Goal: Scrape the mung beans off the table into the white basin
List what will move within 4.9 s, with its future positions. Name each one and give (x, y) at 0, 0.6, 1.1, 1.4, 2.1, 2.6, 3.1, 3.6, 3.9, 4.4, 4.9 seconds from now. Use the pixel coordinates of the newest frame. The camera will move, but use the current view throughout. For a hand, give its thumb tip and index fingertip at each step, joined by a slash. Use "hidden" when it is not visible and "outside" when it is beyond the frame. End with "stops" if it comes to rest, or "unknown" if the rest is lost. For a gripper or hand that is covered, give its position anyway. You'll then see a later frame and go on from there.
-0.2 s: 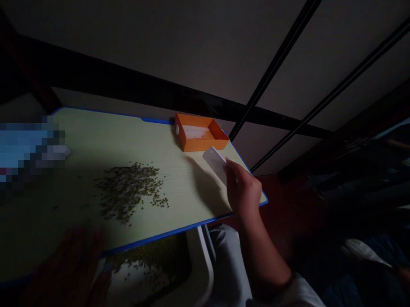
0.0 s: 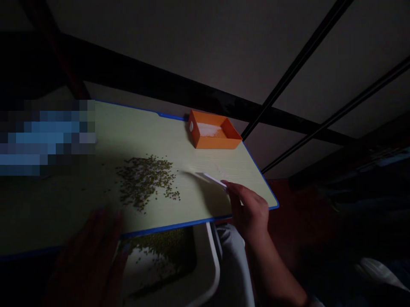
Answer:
white plastic scraper: (213, 180) (185, 180) (199, 198) (194, 223) (196, 215) (197, 208) (195, 206) (207, 208) (197, 198) (206, 209) (227, 192)
right hand: (230, 190)/(222, 184) (203, 187)/(191, 186) (224, 211)/(211, 211) (222, 241)/(205, 232) (224, 234)/(208, 223) (221, 227)/(205, 217) (212, 225)/(200, 219) (228, 225)/(215, 221) (221, 207)/(207, 207) (229, 219)/(217, 218) (241, 185)/(240, 179)

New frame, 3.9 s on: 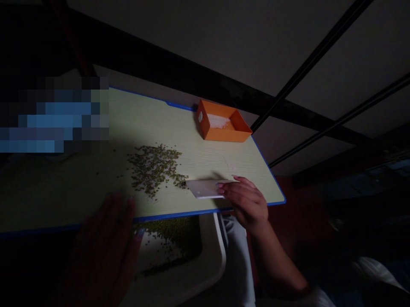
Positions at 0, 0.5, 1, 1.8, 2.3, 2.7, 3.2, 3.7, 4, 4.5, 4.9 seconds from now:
white plastic scraper: (207, 188) (215, 199) (235, 184) (220, 190) (216, 187) (216, 189) (215, 192) (213, 194) (211, 198) stops
right hand: (230, 198)/(217, 197) (238, 210)/(227, 209) (250, 178)/(249, 172) (233, 179)/(231, 175) (229, 175)/(226, 171) (228, 178)/(225, 174) (226, 180)/(223, 176) (225, 182)/(222, 178) (224, 185)/(221, 180) (224, 186)/(221, 181) (228, 187)/(225, 182)

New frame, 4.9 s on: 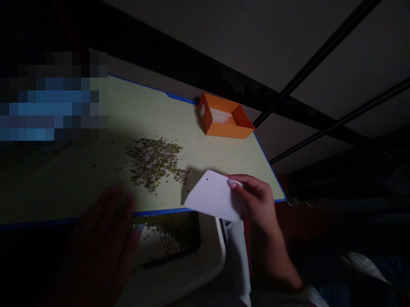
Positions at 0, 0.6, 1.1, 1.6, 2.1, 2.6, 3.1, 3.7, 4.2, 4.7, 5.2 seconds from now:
white plastic scraper: (214, 195) (215, 188) (203, 194) (189, 208) (212, 183) (219, 188) (223, 184) (218, 186) (216, 184) (225, 184) (209, 198)
right hand: (230, 183)/(227, 178) (229, 176)/(226, 173) (218, 180)/(213, 176) (219, 230)/(202, 213) (229, 205)/(222, 187) (238, 216)/(234, 198) (242, 209)/(237, 194) (239, 211)/(230, 197) (234, 210)/(224, 194) (244, 207)/(242, 192) (231, 226)/(219, 210)

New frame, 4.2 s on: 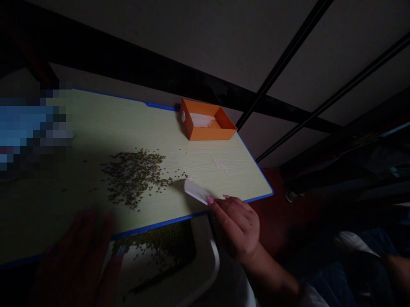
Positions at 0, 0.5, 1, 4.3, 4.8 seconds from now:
white plastic scraper: (199, 192) (208, 191) (193, 208) (207, 177) (193, 186)
right hand: (220, 216)/(208, 202) (229, 211)/(223, 198) (217, 234)/(203, 219) (224, 185)/(216, 175) (212, 192)/(199, 189)

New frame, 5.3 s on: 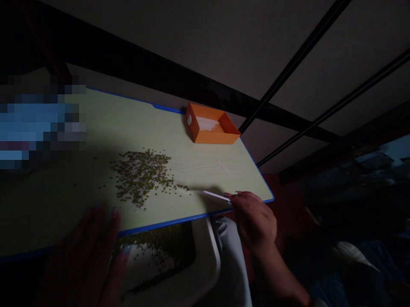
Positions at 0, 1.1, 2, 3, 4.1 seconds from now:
white plastic scraper: (217, 197) (215, 199) (202, 200) (198, 199) (193, 196)
right hand: (234, 206)/(225, 199) (233, 208)/(223, 202) (223, 208)/(211, 201) (219, 206)/(206, 201) (216, 203)/(204, 196)

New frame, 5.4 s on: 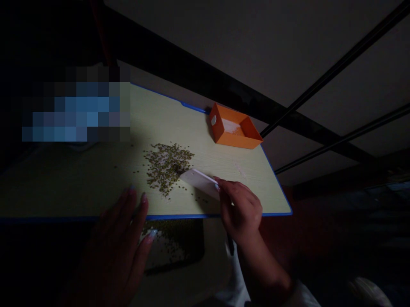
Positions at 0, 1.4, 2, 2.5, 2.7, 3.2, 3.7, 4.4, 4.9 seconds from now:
white plastic scraper: (201, 183) (213, 186) (208, 190) (208, 192) (205, 193) (213, 189) (224, 172) (232, 181) (240, 187)
left hand: (146, 238)/(150, 205) (146, 238)/(150, 205) (146, 238)/(151, 204) (146, 238)/(151, 205) (147, 235)/(152, 204) (164, 233)/(156, 205) (159, 223)/(151, 201) (133, 228)/(142, 204) (135, 229)/(139, 198)
right hand: (223, 192)/(213, 184) (227, 176)/(223, 175) (222, 178)/(217, 176) (221, 178)/(214, 178) (216, 178)/(209, 177) (224, 177)/(220, 175) (241, 166)/(236, 161) (250, 173)/(245, 167) (255, 180)/(250, 173)

